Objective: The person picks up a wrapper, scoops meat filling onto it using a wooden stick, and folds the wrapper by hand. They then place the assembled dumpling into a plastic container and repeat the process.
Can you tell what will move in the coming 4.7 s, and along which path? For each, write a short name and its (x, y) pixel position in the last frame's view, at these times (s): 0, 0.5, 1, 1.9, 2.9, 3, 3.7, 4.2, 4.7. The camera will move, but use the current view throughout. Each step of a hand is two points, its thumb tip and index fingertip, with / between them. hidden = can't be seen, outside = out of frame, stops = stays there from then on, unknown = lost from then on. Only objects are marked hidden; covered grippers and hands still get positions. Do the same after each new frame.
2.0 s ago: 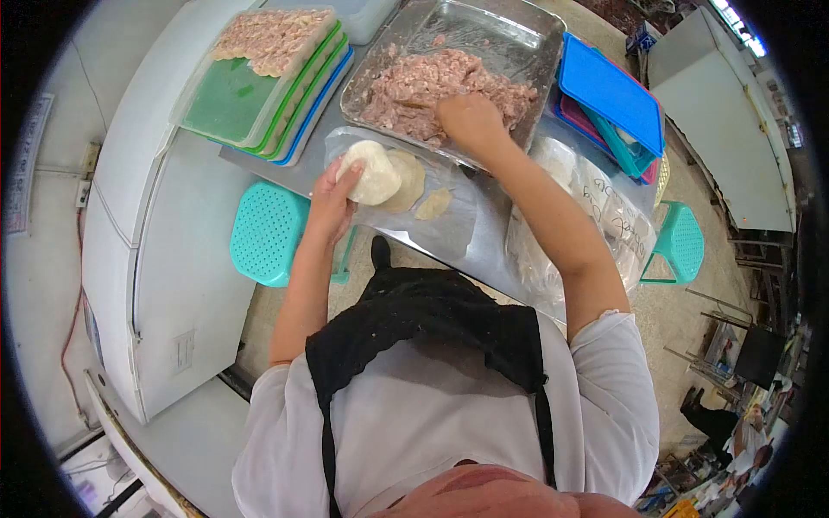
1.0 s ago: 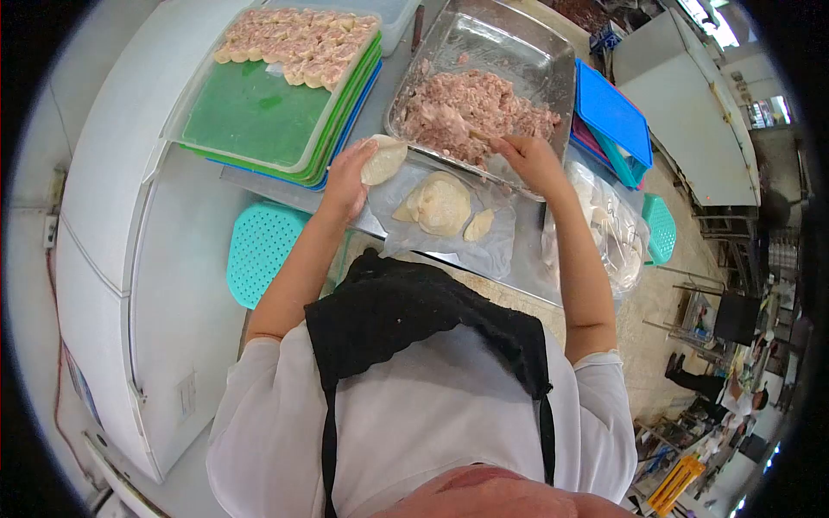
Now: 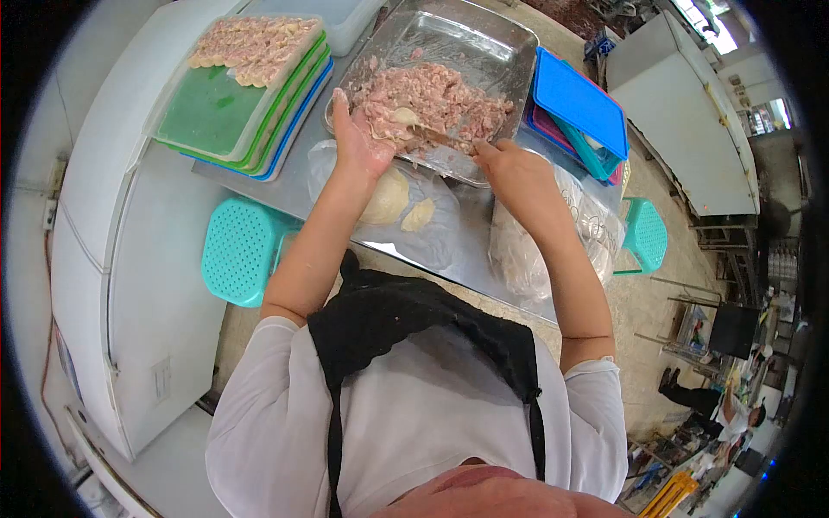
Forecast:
wooden stick: (443, 139) (471, 150) (435, 121) (444, 120) (473, 127) (456, 127) (460, 141) (453, 135) (432, 148)
round dumpling wrapper: (391, 124) (410, 140) (376, 119) (388, 116) (207, 93) (210, 80) hidden hidden hidden
round dumpling wrapper: (418, 215) (418, 215) (418, 215) (418, 215) (418, 215) (418, 215) (418, 215) (427, 209) (382, 177)
left hand: (336, 84)/(392, 84) (431, 149)/(426, 97) (399, 135)/(391, 110) (403, 139)/(395, 99) (212, 99)/(194, 72) (214, 87)/(192, 59) (265, 93)/(256, 48) (425, 215)/(426, 204) (356, 153)/(367, 149)
right hand: (482, 159)/(486, 151) (507, 166)/(497, 159) (466, 139)/(463, 122) (487, 147)/(490, 131) (482, 166)/(486, 151) (464, 169)/(470, 155) (495, 164)/(512, 182) (471, 137)/(481, 141) (440, 141)/(454, 142)

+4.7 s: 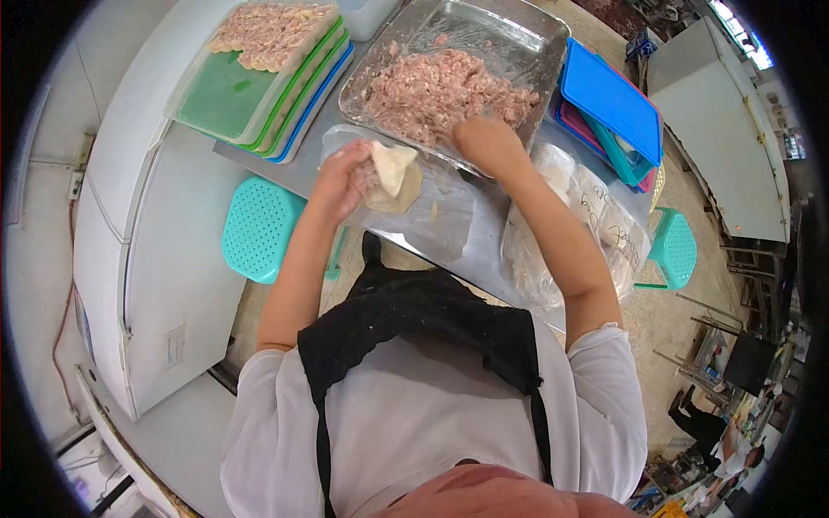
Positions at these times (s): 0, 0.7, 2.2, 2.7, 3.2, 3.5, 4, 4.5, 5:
wooden stick: (447, 137) (436, 108) (409, 83) (430, 104) (436, 116) (481, 104) (427, 133) (346, 117) (417, 123)
round dumpling wrapper: (391, 166) (363, 103) (376, 82) (390, 88) (387, 106) (385, 113) (378, 113) (253, 93) (241, 57)
left hand: (362, 140)/(375, 137) (342, 81)/(361, 78) (349, 31)/(399, 40) (403, 114)/(424, 74) (414, 119)/(413, 100) (410, 127)/(402, 82) (400, 133)/(397, 99) (253, 116)/(253, 85) (239, 60)/(229, 34)
right hand: (455, 131)/(471, 133) (448, 119)/(455, 138) (449, 126)/(454, 109) (472, 138)/(467, 130) (476, 135)/(470, 118) (518, 127)/(520, 115) (472, 151)/(474, 133) (362, 125)/(370, 107) (421, 161)/(430, 156)

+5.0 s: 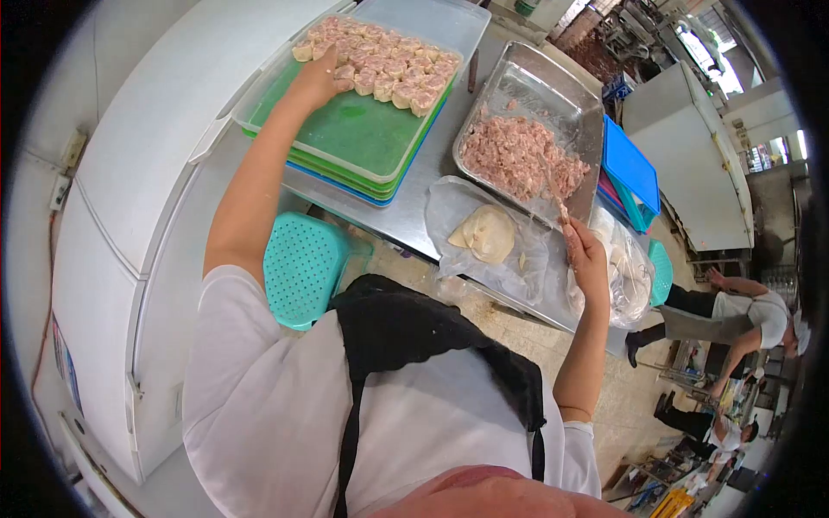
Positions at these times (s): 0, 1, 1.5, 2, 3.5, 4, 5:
wooden stick: (557, 197) (570, 199) (550, 198) (543, 208) (513, 187) (549, 171) (597, 202)
round dumpling wrapper: hidden hidden hidden (488, 216) (479, 195) (532, 148) (568, 183)
left hand: (349, 80)/(336, 44) (482, 214)/(473, 213) (509, 235)/(510, 222) (487, 210)/(481, 203) (478, 189)/(471, 182) (513, 110)/(541, 115) (576, 199)/(588, 160)
right hand: (566, 228)/(561, 222) (595, 207)/(596, 210) (561, 205)/(566, 207) (554, 214)/(562, 221) (522, 188)/(526, 192) (557, 187)/(550, 182) (622, 233)/(608, 226)

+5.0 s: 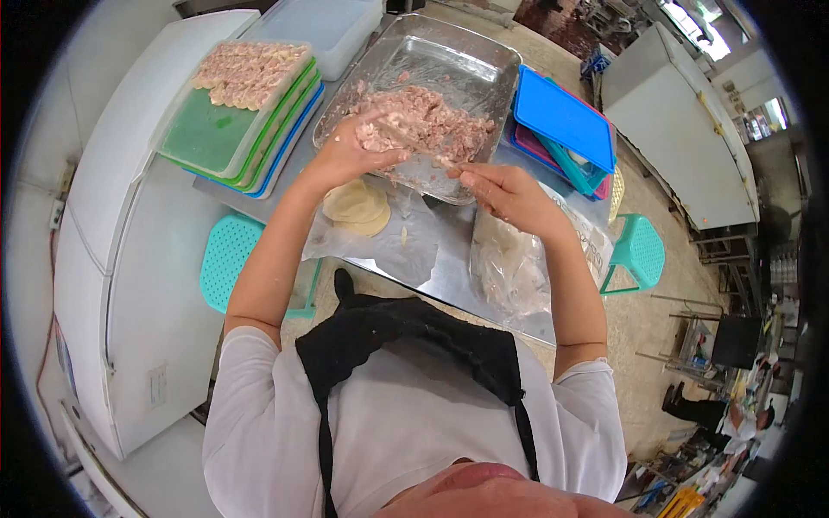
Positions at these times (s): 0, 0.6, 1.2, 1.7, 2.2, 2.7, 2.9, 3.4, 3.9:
wooden stick: (420, 146) (399, 135) (390, 131) (398, 152) (390, 120) (377, 144) (384, 159) (405, 162) (405, 164)
round dumpling wrapper: (376, 135) (353, 124) (346, 117) (353, 139) (256, 105) (208, 97) (214, 91) hidden hidden
left hand: (397, 151)/(399, 101) (372, 136)/(368, 121) (363, 141)/(365, 116) (374, 160)/(374, 126) (263, 128)/(263, 98) (210, 99)/(196, 73) (218, 94)/(206, 65) (295, 161)/(303, 136) (337, 193)/(335, 188)
right hand: (466, 179)/(458, 176) (420, 157)/(418, 143) (430, 150)/(432, 134) (439, 171)/(434, 156) (411, 144)/(417, 131) (385, 178)/(393, 170) (390, 186)/(391, 192) (426, 170)/(432, 172) (431, 173)/(432, 171)

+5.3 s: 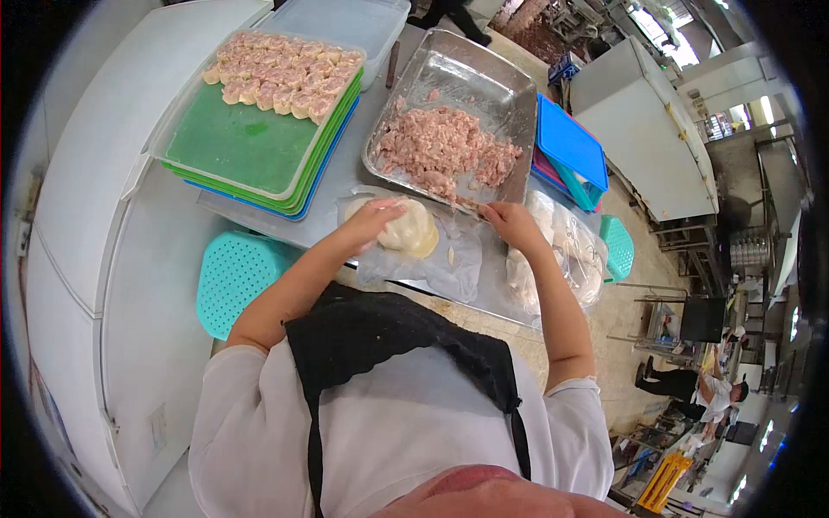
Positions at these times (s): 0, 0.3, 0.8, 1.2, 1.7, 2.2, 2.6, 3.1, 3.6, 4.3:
wooden stick: (460, 206) (473, 170) (491, 186) (509, 183) (505, 188) (493, 190) (508, 173) (460, 170) (455, 181) (417, 172)
round dumpling wrapper: (402, 223) (449, 161) (432, 163) (444, 155) (446, 183) (446, 183) (441, 179) (420, 145) (427, 160) (349, 142)
left hand: (403, 205)/(406, 201) (431, 127)/(449, 127) (408, 123)/(450, 123) (462, 149)/(449, 125) (467, 186)/(452, 131) (472, 205)/(456, 184) (468, 194)/(451, 151) (439, 162)/(424, 143) (446, 181)/(447, 153) (366, 169)/(353, 123)
right hand: (483, 205)/(485, 208) (491, 186)/(478, 190) (527, 200)/(527, 194) (539, 197)/(532, 190) (529, 204)/(525, 195) (523, 207)/(514, 192) (534, 193)/(527, 178) (488, 190)/(485, 176) (488, 213)/(483, 197) (457, 192)/(457, 172)

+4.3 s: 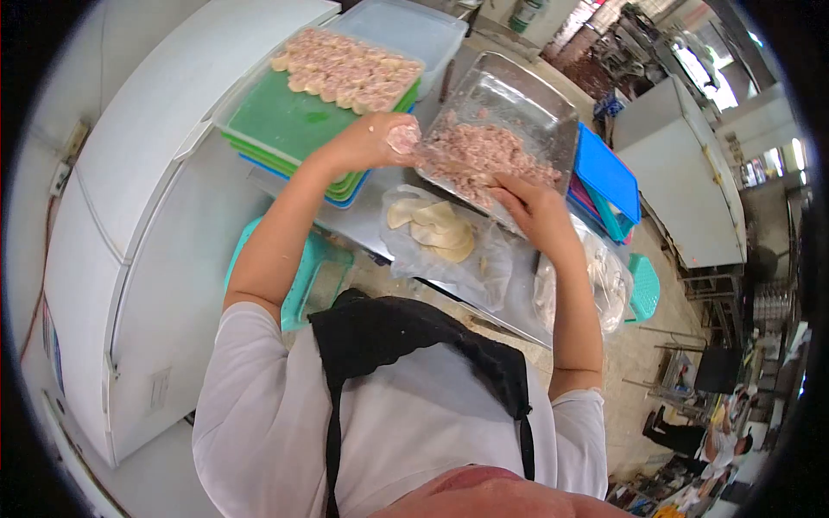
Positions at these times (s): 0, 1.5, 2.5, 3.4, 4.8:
wooden stick: (462, 171) (517, 215) (505, 190) (491, 182) (544, 170)
round dumpling wrapper: hidden (452, 212) (434, 200) (464, 191) (511, 163)
left hand: (417, 163)/(409, 122) (454, 219)/(454, 210) (443, 184)/(438, 188) (457, 174)/(465, 175) (502, 131)/(518, 132)
right hand: (497, 193)/(498, 177) (541, 217)/(546, 222) (519, 190)/(525, 199) (484, 195)/(480, 204) (549, 180)/(533, 192)

